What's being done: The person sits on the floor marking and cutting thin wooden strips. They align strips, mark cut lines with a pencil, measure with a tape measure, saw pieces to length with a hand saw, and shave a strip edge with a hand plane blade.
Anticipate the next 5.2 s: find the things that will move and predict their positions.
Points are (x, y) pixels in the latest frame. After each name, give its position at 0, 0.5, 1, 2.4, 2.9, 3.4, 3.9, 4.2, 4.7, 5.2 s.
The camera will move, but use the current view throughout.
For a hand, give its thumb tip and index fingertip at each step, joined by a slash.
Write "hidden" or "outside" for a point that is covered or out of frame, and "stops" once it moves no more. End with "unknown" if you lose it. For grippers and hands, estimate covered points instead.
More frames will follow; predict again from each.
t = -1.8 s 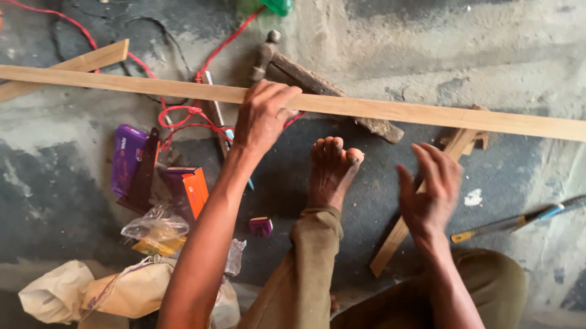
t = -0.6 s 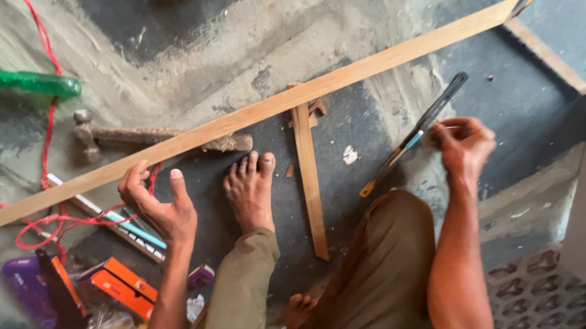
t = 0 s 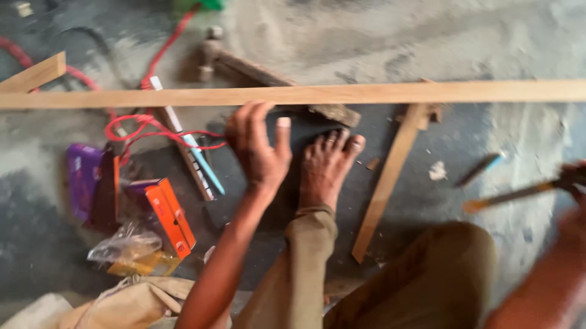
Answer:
long wooden strip: (293, 95) (254, 96) (257, 106) (276, 116) (275, 117) (278, 116) (278, 114) (281, 112) stops
hacksaw blade with yellow end: (540, 189) (408, 128) (399, 152) (346, 153) (344, 151) (331, 140) (330, 134) (334, 129) stops
left hand: (285, 118)/(268, 101) (303, 99)/(287, 83) (321, 113)/(309, 104) (295, 153)/(297, 123) (290, 155)/(292, 130) (286, 153)/(290, 125) (288, 152)/(294, 123) (309, 156)/(310, 124) (316, 166)/(312, 125) (317, 175)/(311, 125)
right hand: (546, 160)/(543, 159) (412, 158)/(417, 156) (390, 161)/(399, 159) (373, 180)/(370, 172) (363, 175)/(361, 167) (355, 172)/(352, 154) (348, 161)/(350, 160) (346, 158)/(348, 153) (343, 154)/(348, 149) (343, 153)/(349, 154)

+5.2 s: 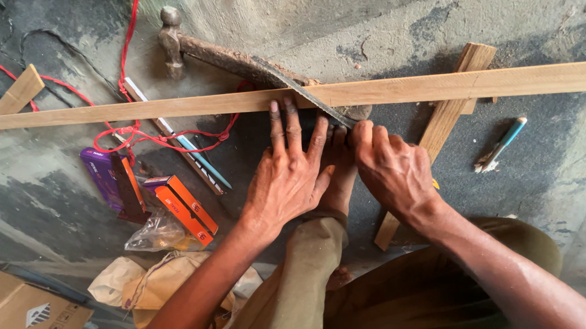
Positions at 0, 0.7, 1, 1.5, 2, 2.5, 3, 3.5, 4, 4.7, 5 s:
long wooden strip: (286, 99) (286, 98) (289, 98) (308, 91) (334, 91) (288, 90) (266, 98) stops
hacksaw blade with yellow end: (344, 121) (344, 121) (345, 121) outside (568, 194) stops
short wooden strip with mitred end: (432, 143) (432, 143) (432, 143) (432, 143) (403, 186) (326, 149) (318, 111) (313, 109) (313, 109) (312, 109) (307, 106)
short blue pencil with white cap: (504, 142) (504, 142) (504, 142) (504, 142) (504, 142) (504, 142) (504, 142) (504, 142) (504, 142) (478, 157) (358, 119)
left hand: (331, 168)/(320, 111) (326, 165)/(317, 112) (324, 164)/(316, 111) (327, 152)/(320, 99) (300, 138)/(284, 97) (274, 124)/(283, 126) (300, 104)/(305, 112) (315, 117)/(226, 72) (327, 121)/(240, 64) stops
right hand: (363, 138)/(371, 140) (362, 139)/(369, 140) (366, 139)/(371, 136) outside (384, 203)/(406, 207) (365, 178)/(370, 148) (359, 141)/(358, 113) (358, 147)/(357, 120) (358, 148)/(360, 120) (462, 142)/(472, 137) (361, 125)/(361, 107)

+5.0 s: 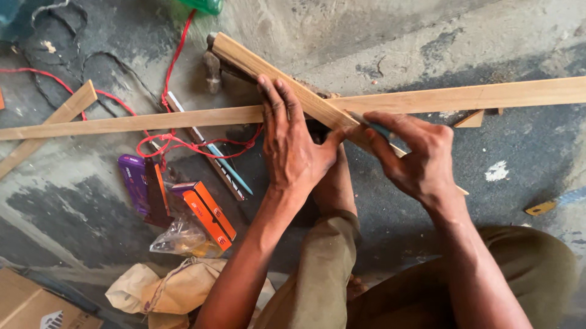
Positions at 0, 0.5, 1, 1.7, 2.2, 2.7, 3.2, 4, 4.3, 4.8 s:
long wooden strip: (293, 111) (293, 111) (293, 111) (293, 111) (293, 111) (293, 111) (293, 111) (326, 110) (345, 111) (342, 113)
hacksaw blade with yellow end: (568, 198) (568, 198) (568, 198) (568, 198) (568, 198) outside outside (523, 134) (453, 140) (407, 135)
short wooden strip with mitred end: (331, 116) (326, 114) (325, 114) (412, 15) outside stops
short blue pencil with white cap: (377, 128) (384, 130) (380, 133) outside hidden hidden hidden hidden hidden hidden
left hand: (349, 128)/(274, 79) (353, 130)/(275, 79) (352, 129)/(275, 79) (278, 120)/(225, 93) (262, 167)/(237, 134) (246, 228)/(225, 209) outside (323, 96)/(326, 98) (341, 106)/(332, 118) (369, 102)/(320, 89)
right hand: (380, 135)/(380, 118) (376, 127)/(378, 114) (367, 138)/(369, 126) (449, 57)/(442, 23) (566, 131)/outside outside outside (552, 157)/(520, 154) (485, 151)/(473, 138) (450, 150)/(457, 148)

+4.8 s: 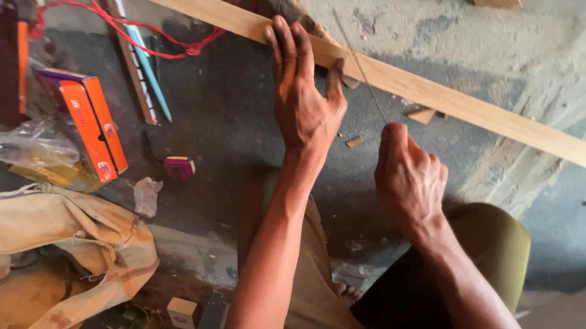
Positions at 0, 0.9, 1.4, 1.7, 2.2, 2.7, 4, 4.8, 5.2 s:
hacksaw blade with yellow end: (374, 96) (363, 100) (362, 109) (357, 85) (355, 74) (370, 113) (350, 93) (358, 124) (352, 111)
left hand: (336, 63)/(295, 22) (335, 59)/(294, 25) (330, 58)/(287, 25) (336, 67)/(289, 22) (343, 66)/(291, 19) (337, 68)/(289, 19) (320, 75)/(282, 24) (319, 75)/(293, 57) (315, 70)/(287, 54)
right hand: (387, 138)/(391, 140) (385, 152)/(386, 148) (370, 147)/(372, 138) (372, 136)/(371, 128) (381, 137)/(385, 119) (385, 149)/(383, 151) (365, 139)/(365, 135) (369, 159)/(369, 144) (364, 151)/(366, 130)

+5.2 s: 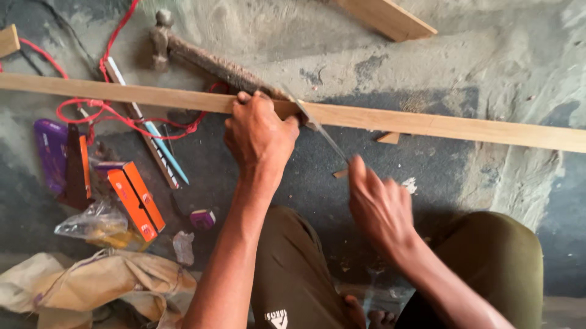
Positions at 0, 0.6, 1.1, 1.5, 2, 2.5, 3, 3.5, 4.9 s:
hacksaw blade with yellow end: (331, 142) (336, 149) (310, 120) (305, 117) (343, 155) (305, 116) (307, 120) (315, 132) (302, 119)
left hand: (292, 115)/(266, 108) (297, 120)/(270, 109) (293, 119)/(267, 109) (293, 119)/(267, 112) (294, 118)/(270, 106) (294, 118)/(268, 111) (298, 126)/(261, 104) stops
right hand: (359, 173)/(356, 154) (361, 172)/(358, 161) (349, 164)/(349, 153) (344, 160)/(343, 145) (368, 178)/(364, 171) (344, 158)/(343, 148) (341, 157)/(341, 155) (348, 168)/(349, 165) (340, 162)/(339, 152)

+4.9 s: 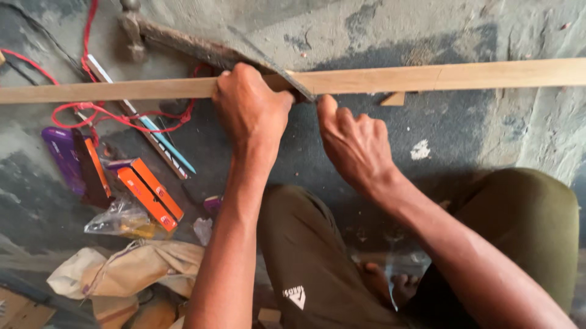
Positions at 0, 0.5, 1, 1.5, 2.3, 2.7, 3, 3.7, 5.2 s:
hacksaw blade with yellow end: (299, 87) (334, 117) (307, 91) (332, 116) (320, 101) (343, 104) (309, 97) (302, 92) (346, 121)
right hand: (345, 129)/(343, 117) (364, 143)/(362, 131) (353, 131)/(349, 118) (361, 140)/(359, 128) (359, 139)/(353, 110) (377, 135)/(375, 130) (352, 145)/(347, 114) (351, 132)/(349, 123) (372, 147)/(368, 134)

